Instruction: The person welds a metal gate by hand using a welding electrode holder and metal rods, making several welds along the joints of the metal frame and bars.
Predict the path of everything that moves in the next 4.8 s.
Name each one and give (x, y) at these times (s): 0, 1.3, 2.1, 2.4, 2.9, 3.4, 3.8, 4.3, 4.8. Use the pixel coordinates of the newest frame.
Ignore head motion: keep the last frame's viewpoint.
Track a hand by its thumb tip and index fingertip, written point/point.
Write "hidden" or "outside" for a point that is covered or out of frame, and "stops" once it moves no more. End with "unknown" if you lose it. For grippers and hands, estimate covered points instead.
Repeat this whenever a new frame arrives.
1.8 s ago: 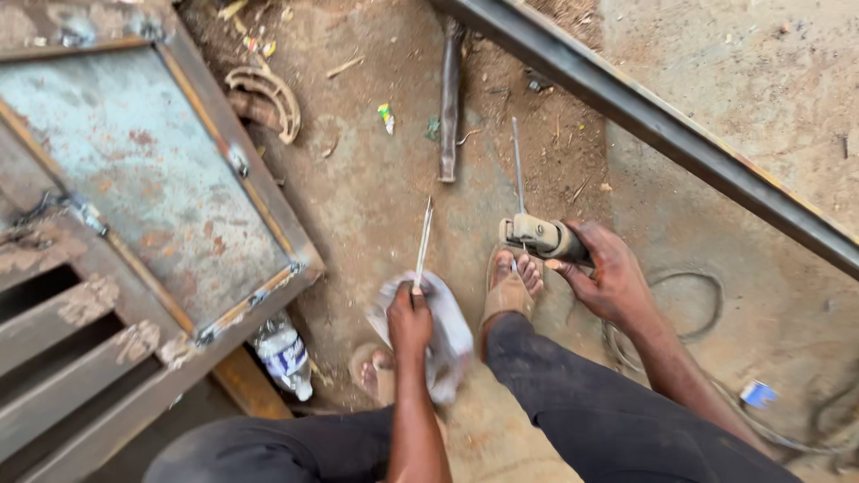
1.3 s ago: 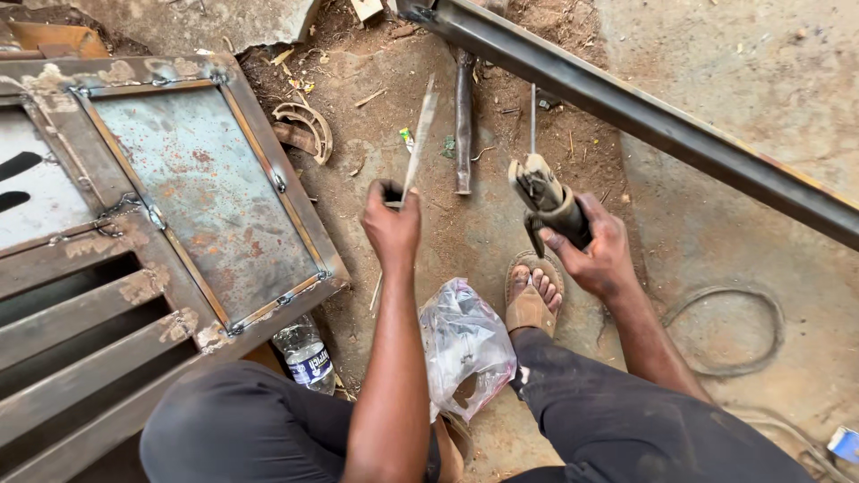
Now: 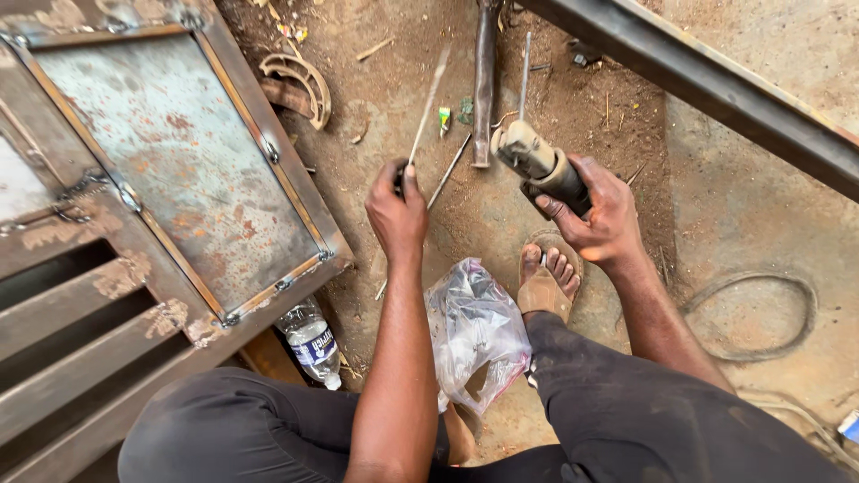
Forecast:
welding electrode holder: (540, 166) (541, 103) (546, 101) (542, 101) (546, 95) (546, 104) (540, 101) (539, 95) (552, 107)
thin metal welding rod: (409, 164) (421, 113) (427, 118) (427, 120) (426, 122) (427, 122) (420, 121) (422, 125) (429, 124)
left hand: (409, 170)/(408, 166) (413, 115)/(416, 108) (420, 117)/(424, 113) (421, 119)/(425, 115) (427, 116)/(428, 118) (425, 120)/(426, 120) (418, 117)/(418, 118) (423, 118)/(424, 127) (428, 116)/(429, 118)
right hand: (538, 204)/(561, 158) (504, 152)/(546, 112) (508, 152)/(552, 114) (506, 151)/(550, 113) (510, 145)/(548, 102) (506, 151)/(544, 111) (502, 150)/(540, 111) (503, 145)/(540, 102) (511, 146)/(548, 103)

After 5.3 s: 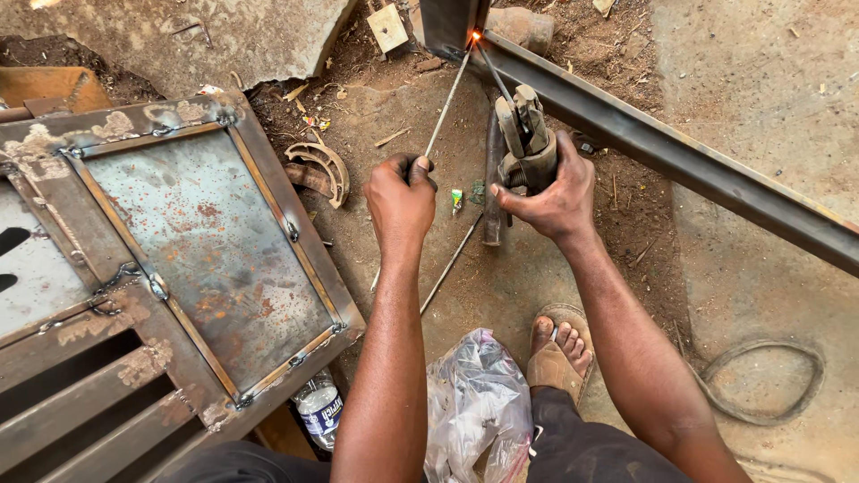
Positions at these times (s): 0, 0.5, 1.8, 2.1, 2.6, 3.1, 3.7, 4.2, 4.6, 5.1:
welding electrode holder: (528, 140) (530, 142) (530, 146) (535, 147) (525, 134) (547, 135) (551, 139) (546, 138) (519, 144) (521, 138)
left hand: (423, 161)/(423, 164) (419, 162)/(420, 162) (429, 163)/(433, 172) (427, 172)/(435, 168) (428, 160)/(436, 170) (431, 160)/(439, 171) (428, 161)/(436, 170) (427, 159)/(434, 170) (430, 171)/(432, 176) (428, 173)/(427, 182)
right hand: (495, 187)/(527, 147) (500, 189)/(526, 148) (498, 191)/(524, 151) (499, 187)/(531, 147) (489, 182)/(517, 144) (506, 178)/(529, 145) (517, 160)/(533, 142) (512, 160)/(528, 138) (499, 185)/(528, 151) (488, 177)/(518, 145)

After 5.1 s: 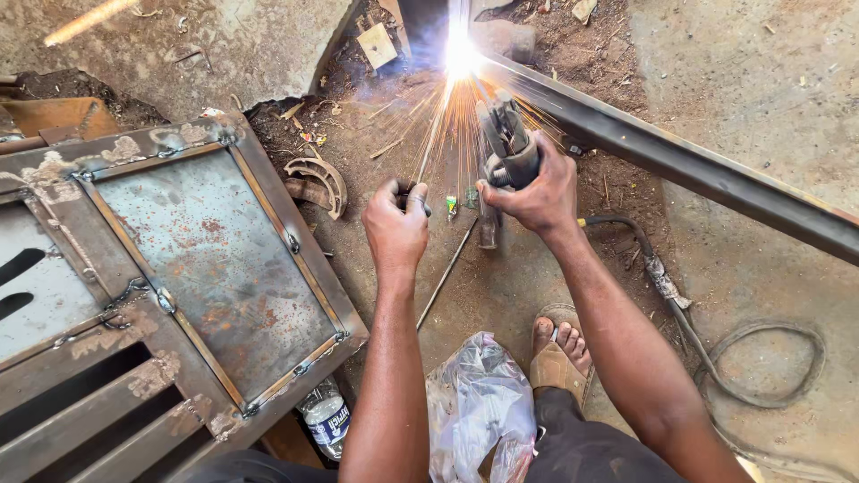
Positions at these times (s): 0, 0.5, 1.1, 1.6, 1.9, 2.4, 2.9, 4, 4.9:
welding electrode holder: (510, 145) (509, 138) (510, 142) (514, 151) (518, 148) (511, 139) (508, 143) (508, 155) (519, 167)
thin metal welding rod: (416, 188) (414, 186) (417, 181) (424, 188) (420, 188) (420, 186) (419, 192) (409, 203) (375, 248)
left hand: (422, 186)/(422, 195) (420, 189)/(419, 198) (422, 188)/(421, 196) (426, 189)/(427, 198) (421, 191)/(418, 196) (420, 187)/(418, 194) (418, 196)/(421, 202) (422, 199)/(424, 205) (389, 256)/(386, 256)
right hand: (481, 186)/(509, 152) (481, 184)/(507, 145) (479, 185)/(505, 146) (483, 190)/(507, 157) (485, 188)/(508, 147) (481, 185)/(505, 147) (477, 181)/(502, 148) (477, 194)/(500, 164) (482, 212)/(506, 174)

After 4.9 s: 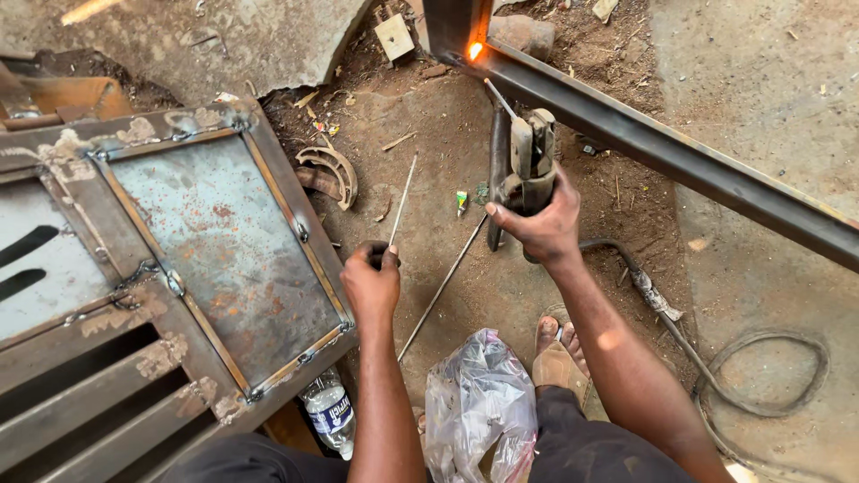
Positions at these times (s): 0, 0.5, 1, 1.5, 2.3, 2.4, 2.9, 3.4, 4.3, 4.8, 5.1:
welding electrode holder: (530, 165) (559, 167) (540, 168) (514, 105) (448, 72) (448, 74) (440, 71) (428, 74) (421, 71) (410, 73) (410, 78)
thin metal welding rod: (392, 239) (384, 223) (355, 123) stops
thin metal welding rod: (443, 286) (443, 286) (406, 228) (367, 134) (331, 74) (332, 73) (340, 58) (338, 69) (327, 66) (330, 85) (330, 88)
left hand: (391, 249)/(388, 249) (396, 230)/(389, 225) (410, 254)/(395, 253) (374, 166)/(373, 157) (339, 147)/(343, 150) (341, 151)/(345, 155) (343, 150)/(343, 156) (338, 158)/(336, 163) (321, 154)/(318, 156) (326, 165)/(328, 167) (329, 160)/(331, 164)
right hand: (491, 208)/(515, 171) (510, 205)/(545, 168) (501, 218)/(534, 172) (477, 157)/(507, 99) (423, 118)/(447, 81) (420, 119)/(445, 84) (410, 113)/(432, 82) (399, 113)/(422, 79) (392, 113)/(413, 79) (386, 114)/(407, 83) (384, 118)/(406, 88)

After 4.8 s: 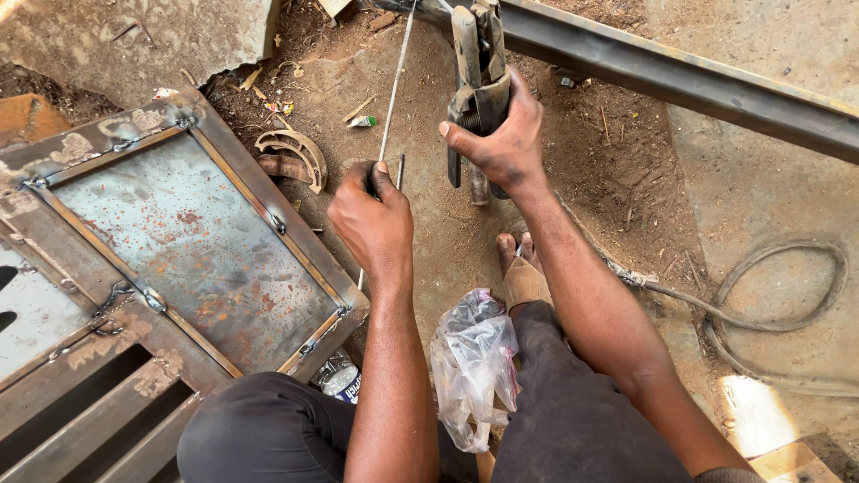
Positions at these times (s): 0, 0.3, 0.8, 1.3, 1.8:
thin metal welding rod: (384, 145) (385, 149) (397, 145) (397, 153) (397, 157)
left hand: (375, 169)/(377, 169) (378, 164)/(380, 166) (391, 155)/(392, 161) (387, 164)/(391, 172) (393, 162)/(393, 170)

